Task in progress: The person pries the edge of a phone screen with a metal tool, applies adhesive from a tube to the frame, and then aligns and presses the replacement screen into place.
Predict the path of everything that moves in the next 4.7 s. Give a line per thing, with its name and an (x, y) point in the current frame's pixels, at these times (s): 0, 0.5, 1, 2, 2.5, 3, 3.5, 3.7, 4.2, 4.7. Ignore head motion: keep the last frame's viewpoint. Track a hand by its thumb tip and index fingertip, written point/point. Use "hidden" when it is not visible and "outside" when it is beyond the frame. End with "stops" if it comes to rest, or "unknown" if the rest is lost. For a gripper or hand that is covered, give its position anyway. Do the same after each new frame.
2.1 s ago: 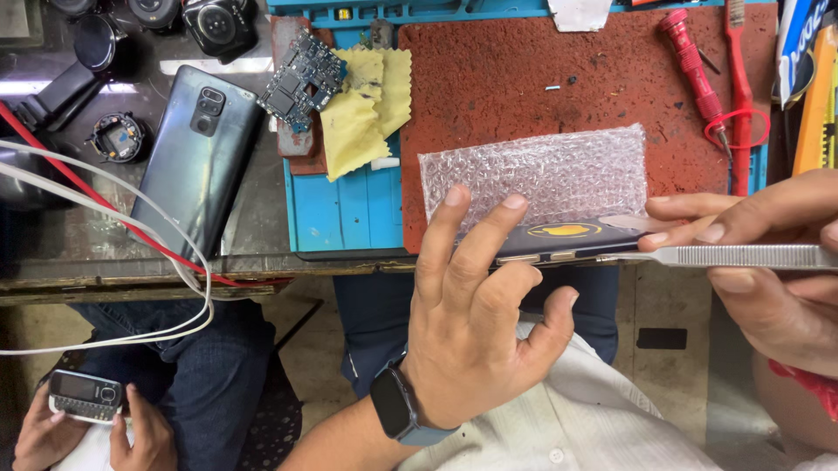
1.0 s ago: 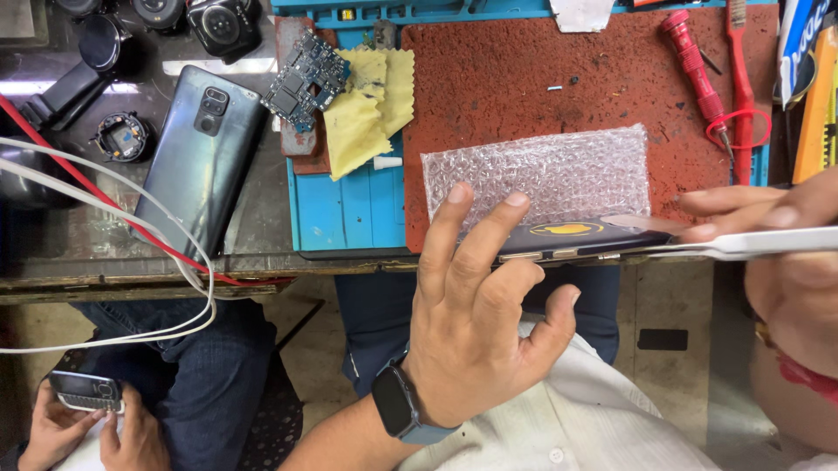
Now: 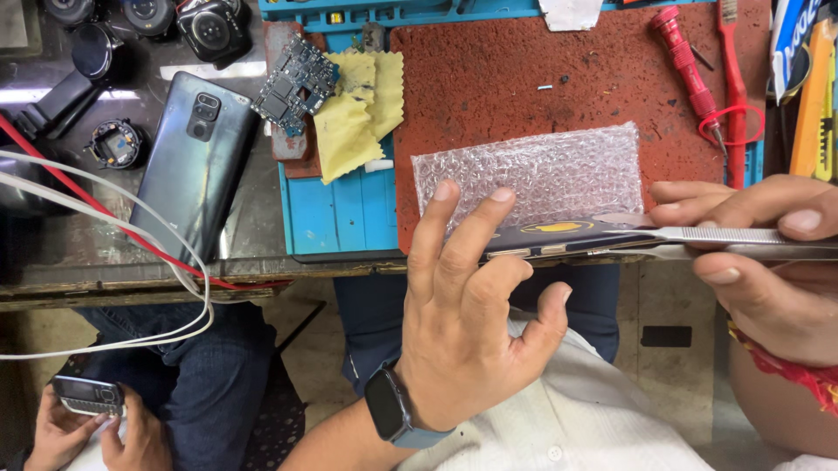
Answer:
metal tweezers: (740, 241) (736, 242) (734, 241) (740, 241) (781, 255) (753, 252) (747, 253) stops
left hand: (556, 286)/(522, 263) (555, 288)/(520, 265) (556, 289)/(521, 267) (558, 287)/(520, 266) (555, 288)/(521, 268) (551, 288)/(515, 266) (555, 293)/(519, 282) (544, 300)/(510, 291) (555, 289)/(519, 264) (551, 290)/(517, 267)
right hand: (710, 254)/(785, 215) (705, 255)/(775, 217) (705, 253)/(773, 217) (716, 260)/(767, 219) (833, 188)/(779, 187) (708, 233)/(709, 210) (685, 253)/(668, 225) (697, 251)/(674, 224) (695, 241)/(660, 228) (701, 237)/(667, 230)

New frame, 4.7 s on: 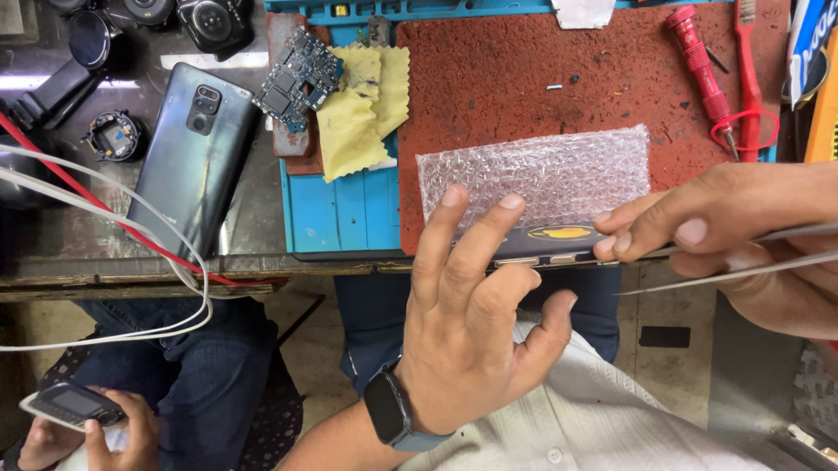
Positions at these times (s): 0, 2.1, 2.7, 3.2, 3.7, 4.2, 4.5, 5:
metal tweezers: (770, 258) (785, 266) (792, 268) (813, 317) outside outside outside outside
dark phone with yellow logo: (568, 243) (570, 241) (570, 241) (582, 242) (585, 246) (590, 249) (586, 253) (583, 258)
right hand: (718, 246)/(683, 237) (738, 250)/(700, 234) (769, 251)/(741, 224) outside/(817, 270) (744, 259)/(778, 212) (686, 251)/(744, 218) (756, 174)/(771, 155) (829, 95)/outside

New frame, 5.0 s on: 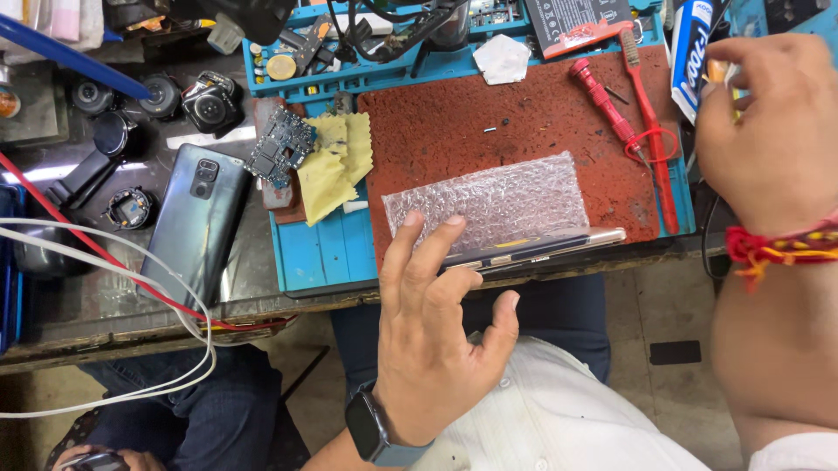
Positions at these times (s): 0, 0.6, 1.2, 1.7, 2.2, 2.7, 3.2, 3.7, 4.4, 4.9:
metal tweezers: (709, 137) (696, 113) stops
orange utility knife: (717, 72) (717, 72) (717, 72) (717, 72) (717, 72) (717, 72) (717, 72) (717, 72) (717, 72) (727, 117)
blue and white adhesive tube: (691, 55) (732, 56) (680, 64) stops
right hand: (714, 105)/(715, 70) (771, 101)/(775, 69) (563, 258)/(571, 231) (557, 262)/(556, 252) (550, 263)/(558, 259) (546, 270)/(552, 265) (554, 268)/(557, 275) (715, 125)/(729, 110) (730, 128)/(753, 106) (727, 155)/(749, 118)

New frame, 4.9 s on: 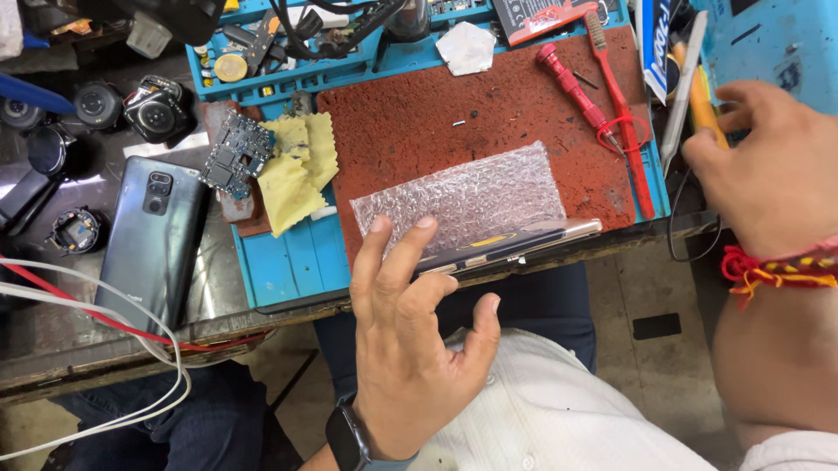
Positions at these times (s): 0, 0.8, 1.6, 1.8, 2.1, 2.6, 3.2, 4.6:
orange utility knife: (704, 107) (732, 79) (641, 245) (636, 251) (630, 252) (625, 262) (629, 267) (623, 261)
right hand: (705, 138)/(726, 99) (685, 135)/(701, 101) (657, 275)/(683, 241) (633, 274)/(655, 245) (628, 268)/(653, 241) (626, 270)/(652, 247) (617, 275)/(644, 254) (619, 273)/(645, 249)

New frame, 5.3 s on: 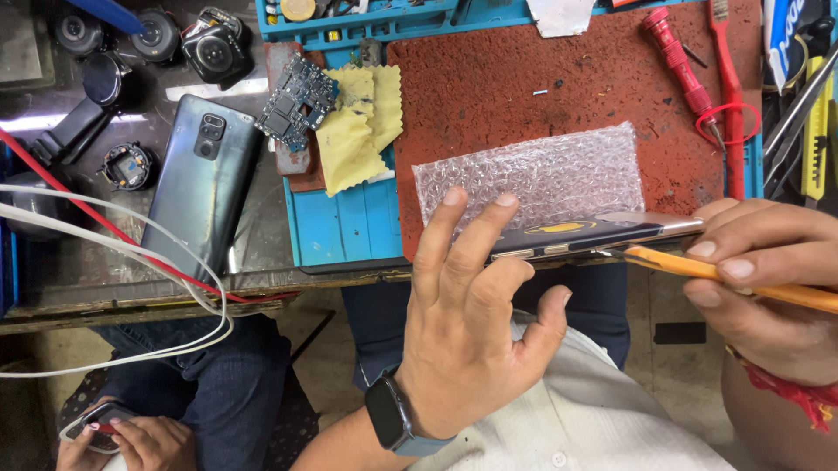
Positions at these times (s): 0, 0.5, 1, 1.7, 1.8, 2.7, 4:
orange utility knife: (741, 279) (740, 279) (739, 280) (738, 283) (736, 289) (723, 331) (721, 343)
right hand: (691, 285)/(743, 265) (693, 285)/(743, 263) (689, 287)/(743, 267) (684, 289)/(732, 268) (680, 291)/(731, 278) (653, 316)/(694, 333) (659, 325)/(689, 339)

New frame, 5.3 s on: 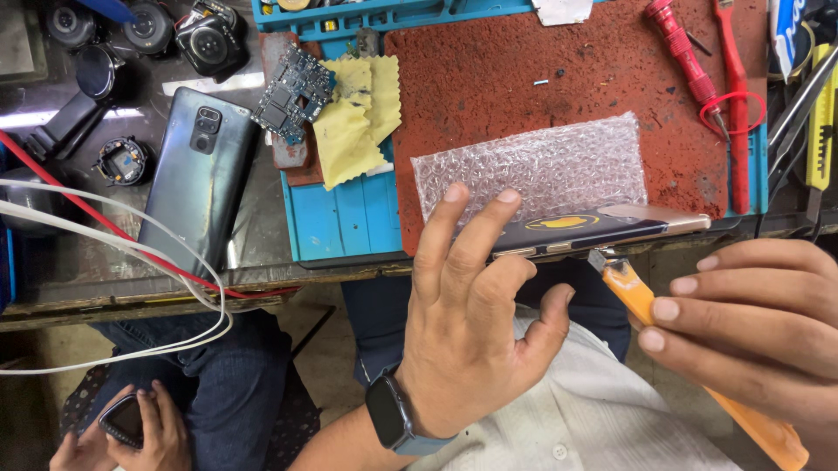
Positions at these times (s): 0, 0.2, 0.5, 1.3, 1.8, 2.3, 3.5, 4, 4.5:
orange utility knife: (700, 360) (700, 360) (700, 362) (715, 372) (709, 365) stops
right hand: (649, 349)/(643, 343) (653, 360)/(643, 342) (657, 361)/(641, 341) (657, 363)/(663, 351) (683, 391)/(665, 340) (661, 366)/(658, 345) (660, 369)/(657, 347) (668, 373)/(659, 342) (656, 355)/(660, 340)

